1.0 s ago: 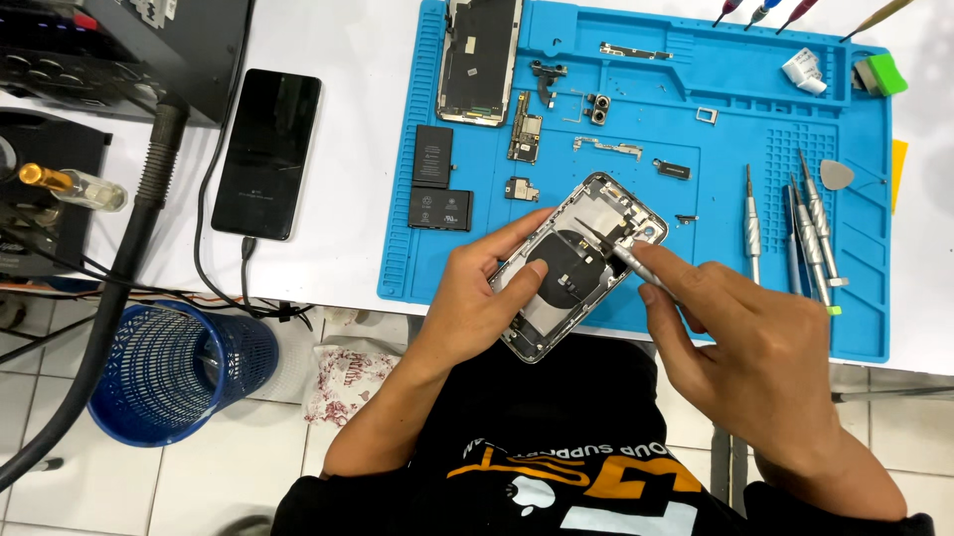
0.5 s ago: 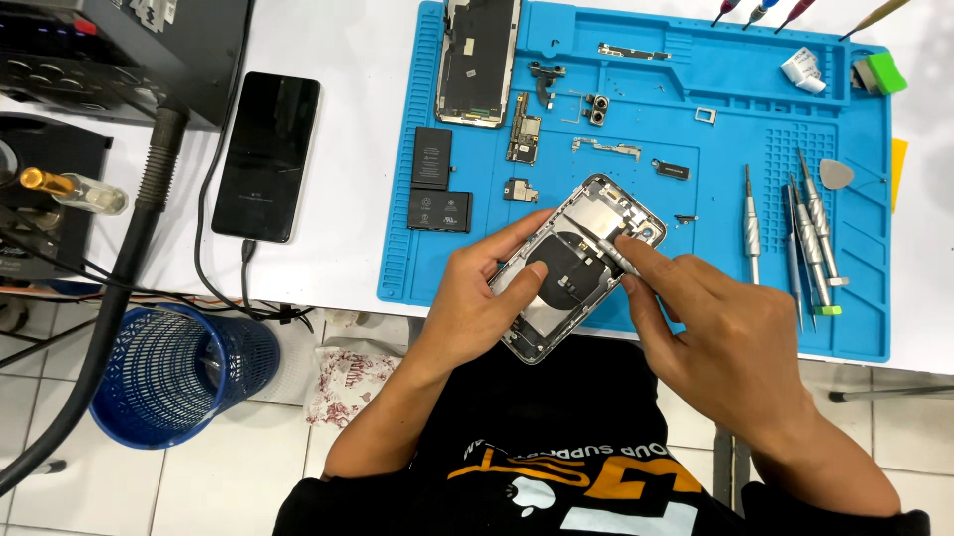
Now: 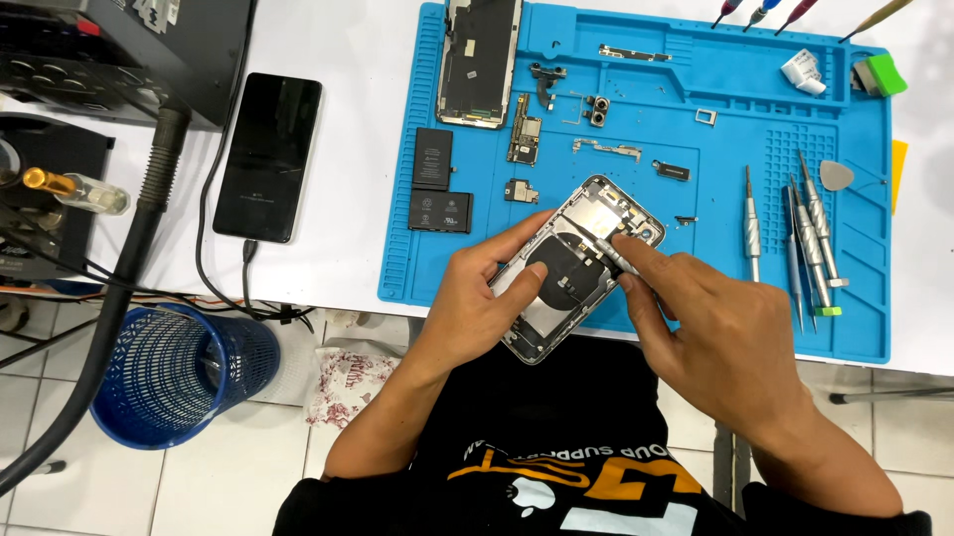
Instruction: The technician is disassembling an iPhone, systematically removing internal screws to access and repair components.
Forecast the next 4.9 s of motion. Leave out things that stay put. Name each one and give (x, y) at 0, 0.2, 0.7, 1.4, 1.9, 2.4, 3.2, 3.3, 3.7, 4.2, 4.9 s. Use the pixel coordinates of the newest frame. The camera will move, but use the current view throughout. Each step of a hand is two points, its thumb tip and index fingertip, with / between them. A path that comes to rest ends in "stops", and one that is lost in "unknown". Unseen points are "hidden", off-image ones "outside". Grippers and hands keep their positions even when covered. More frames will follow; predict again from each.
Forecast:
opened iPhone rear housing: (572, 271) (573, 274) (573, 277) (575, 283) (581, 284) (582, 283) (585, 284) (585, 282) (587, 284) (587, 284) (576, 260)
silver precision screwdriver: (623, 264) (621, 261) (630, 274) (636, 273) (638, 276) (643, 277) (641, 277) (641, 278) (640, 278) (645, 283) (722, 291)
left hand: (542, 261)/(552, 210) (542, 260)/(556, 211) (545, 266)/(557, 217) (550, 271)/(568, 223) (555, 269)/(571, 217) (556, 270)/(577, 219) (557, 271)/(579, 220) (559, 271)/(578, 220) (559, 272)/(578, 219) (558, 272)/(578, 219) (542, 256)/(542, 202)
right hand: (631, 277)/(619, 237) (640, 278)/(625, 240) (625, 286)/(611, 257) (638, 289)/(642, 240) (627, 293)/(649, 234) (642, 289)/(646, 247) (647, 296)/(642, 240) (640, 301)/(648, 245) (638, 299)/(643, 247) (642, 299)/(641, 266) (734, 314)/(734, 262)

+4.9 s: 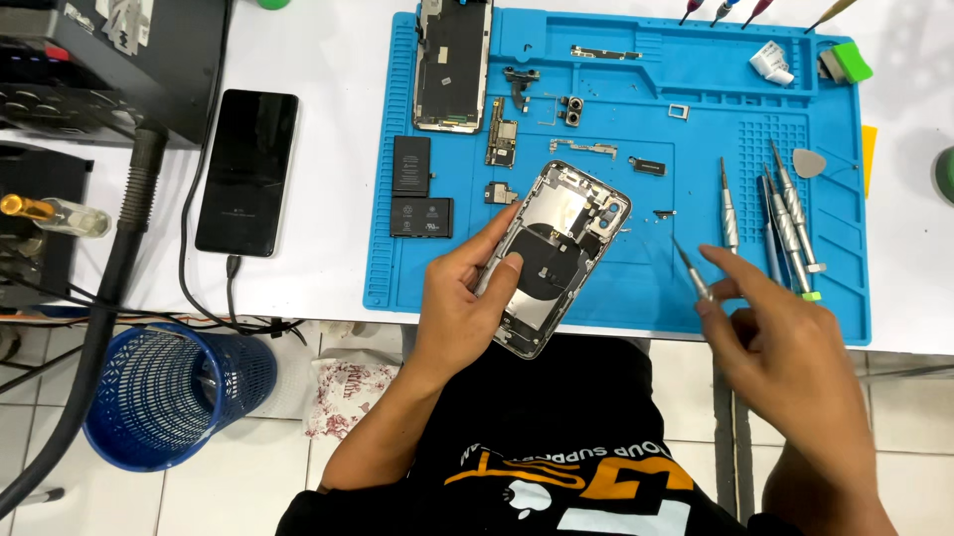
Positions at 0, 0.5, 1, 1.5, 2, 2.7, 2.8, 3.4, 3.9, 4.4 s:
opened iPhone rear housing: (552, 259) (554, 259) (556, 261) (554, 261) (552, 278) stops
silver precision screwdriver: (698, 281) (686, 287) (687, 287) (696, 291) (650, 266) (616, 254) (616, 254) (609, 256) (620, 260) (610, 252)
left hand: (517, 257)/(515, 203) (519, 256)/(519, 203) (520, 258)/(520, 205) (519, 258)/(519, 204) (518, 267)/(530, 217) (523, 268)/(532, 219) stops
right hand: (710, 304)/(707, 253) (693, 311)/(671, 249) (691, 308)/(659, 242) (700, 317)/(669, 246) (669, 290)/(662, 255) (629, 273)/(616, 241) (631, 274)/(615, 239) (632, 281)/(607, 234) (620, 276)/(604, 244) (617, 276)/(620, 217)

